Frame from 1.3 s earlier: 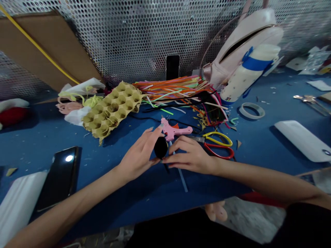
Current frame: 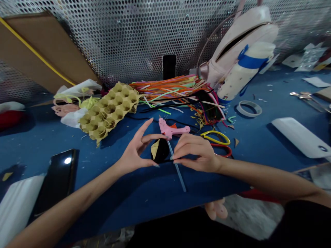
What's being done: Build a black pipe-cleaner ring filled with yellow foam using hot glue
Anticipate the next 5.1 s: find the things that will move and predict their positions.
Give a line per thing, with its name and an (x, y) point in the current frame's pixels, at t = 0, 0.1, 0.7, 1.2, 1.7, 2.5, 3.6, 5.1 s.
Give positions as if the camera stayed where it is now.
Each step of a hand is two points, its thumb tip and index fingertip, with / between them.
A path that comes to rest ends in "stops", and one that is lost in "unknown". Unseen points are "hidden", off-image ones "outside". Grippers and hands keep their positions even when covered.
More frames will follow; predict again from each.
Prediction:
yellow craft piece wrapped in black pipe cleaner: (160, 151) (160, 151) (165, 156) (164, 153) (163, 153) (165, 158) (162, 148) (166, 156)
left hand: (160, 167)/(151, 119) (160, 168)/(151, 120) (166, 172)/(159, 126) (162, 169)/(157, 125) (163, 168)/(159, 126) (162, 172)/(161, 129) (162, 161)/(158, 132) (163, 172)/(161, 139)
right hand: (173, 161)/(172, 159) (173, 163)/(174, 160) (170, 154)/(172, 151) (175, 147)/(171, 145) (171, 155)/(174, 151) (170, 151)/(174, 148) (173, 161)/(172, 158) (167, 151)/(171, 149)

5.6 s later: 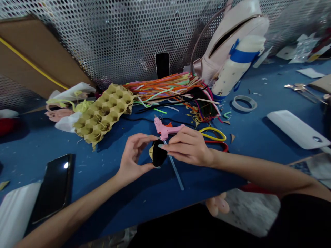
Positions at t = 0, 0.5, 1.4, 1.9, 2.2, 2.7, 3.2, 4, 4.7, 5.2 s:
yellow craft piece wrapped in black pipe cleaner: (158, 152) (156, 151) (140, 135) (142, 136) (141, 136) (140, 135) (143, 137) (151, 145) stops
left hand: (160, 167)/(146, 138) (156, 162)/(145, 139) (144, 141)/(136, 125) (145, 144)/(138, 127) (145, 145)/(135, 124) (146, 144)/(138, 125) (148, 146)/(142, 128) (154, 154)/(152, 133) stops
right hand: (168, 154)/(160, 150) (172, 151)/(157, 147) (172, 135)/(163, 125) (172, 134)/(170, 128) (172, 133)/(169, 126) (171, 134)/(168, 128) (167, 155)/(151, 153) (165, 149)/(151, 140) stops

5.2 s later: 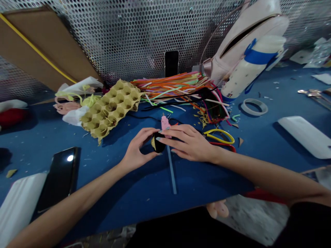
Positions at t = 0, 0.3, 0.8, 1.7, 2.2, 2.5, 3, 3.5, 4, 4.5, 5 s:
yellow craft piece wrapped in black pipe cleaner: (158, 143) (158, 143) (158, 145) (157, 141) (155, 140) (151, 136) (148, 135) (144, 130) stops
pink hot glue gun: (167, 127) (167, 127) (167, 127) (167, 127) (167, 127) (169, 130) (172, 123) (186, 120) (178, 126) stops
left hand: (160, 153)/(159, 131) (160, 153)/(158, 131) (160, 157)/(160, 133) (158, 150)/(157, 130) (158, 149)/(154, 129) (153, 145)/(148, 126) (151, 143)/(142, 126) (149, 139)/(140, 121) stops
right hand: (172, 148)/(159, 139) (171, 147)/(158, 140) (175, 151)/(159, 144) (176, 162)/(162, 165) (180, 141)/(167, 134) (174, 137)/(172, 125) (177, 129)/(177, 122) (184, 130)/(178, 128) (182, 135)/(178, 139) (182, 134)/(181, 140) (183, 134)/(184, 140)

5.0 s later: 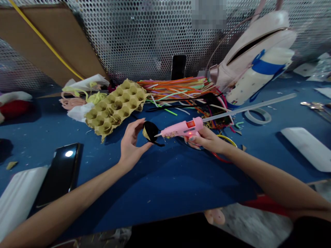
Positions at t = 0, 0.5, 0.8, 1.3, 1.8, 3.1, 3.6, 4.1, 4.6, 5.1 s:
yellow craft piece wrapped in black pipe cleaner: (151, 132) (151, 132) (151, 132) (152, 133) (153, 133) (148, 129) (149, 130) (153, 134) (155, 135) (157, 137)
pink hot glue gun: (185, 129) (186, 128) (187, 126) (187, 126) (188, 124) (180, 127) (172, 131) (173, 136) stops
left hand: (154, 142)/(144, 120) (155, 142)/(145, 121) (155, 143)/(145, 121) (155, 143)/(146, 121) (155, 143)/(147, 122) (150, 138)/(142, 121) (152, 139)/(142, 121) (155, 142)/(147, 123) (157, 144)/(149, 125) (158, 148)/(151, 126)
right hand: (188, 138)/(188, 143) (189, 137)/(188, 142) (188, 135)/(191, 142) (189, 134)/(191, 141) (189, 134)/(193, 141) (182, 133)/(183, 126) (181, 134)/(178, 127) (167, 145)/(164, 147) (165, 133)/(168, 133) (166, 129)/(169, 132)

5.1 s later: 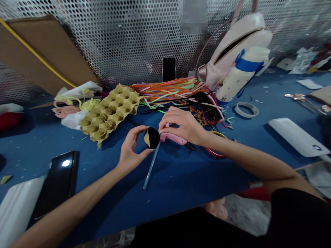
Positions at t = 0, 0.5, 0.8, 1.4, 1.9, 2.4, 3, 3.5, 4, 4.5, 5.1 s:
right hand: (159, 130)/(162, 132) (158, 130)/(161, 133) (158, 130)/(160, 133) (160, 131)/(161, 134) (159, 134)/(161, 135) (159, 135)/(162, 136) (160, 133)/(159, 135) (160, 133)/(159, 136) (159, 139)/(160, 136) stops

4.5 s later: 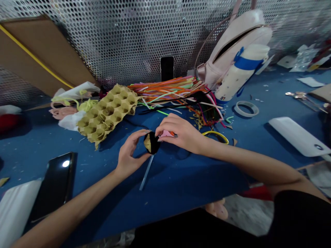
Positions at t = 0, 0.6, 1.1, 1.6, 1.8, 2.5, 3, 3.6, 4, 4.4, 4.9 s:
yellow craft piece wrapped in black pipe cleaner: (152, 143) (152, 142) (152, 142) (152, 140) (152, 140) (152, 141) (151, 140) (151, 140) (149, 138) stops
left hand: (152, 153)/(146, 133) (154, 154)/(144, 131) (153, 155)/(144, 131) (154, 154)/(144, 131) (154, 154)/(144, 131) (154, 153)/(145, 131) (154, 152)/(144, 131) (152, 152)/(144, 130) stops
right hand: (157, 140)/(157, 138) (156, 142)/(157, 135) (155, 143)/(156, 135) (156, 142)/(156, 134) (155, 144)/(156, 134) (156, 145)/(156, 135) (157, 143)/(156, 134) (156, 142)/(156, 133) (159, 136)/(154, 133) (159, 136)/(153, 131) (160, 137)/(151, 131)

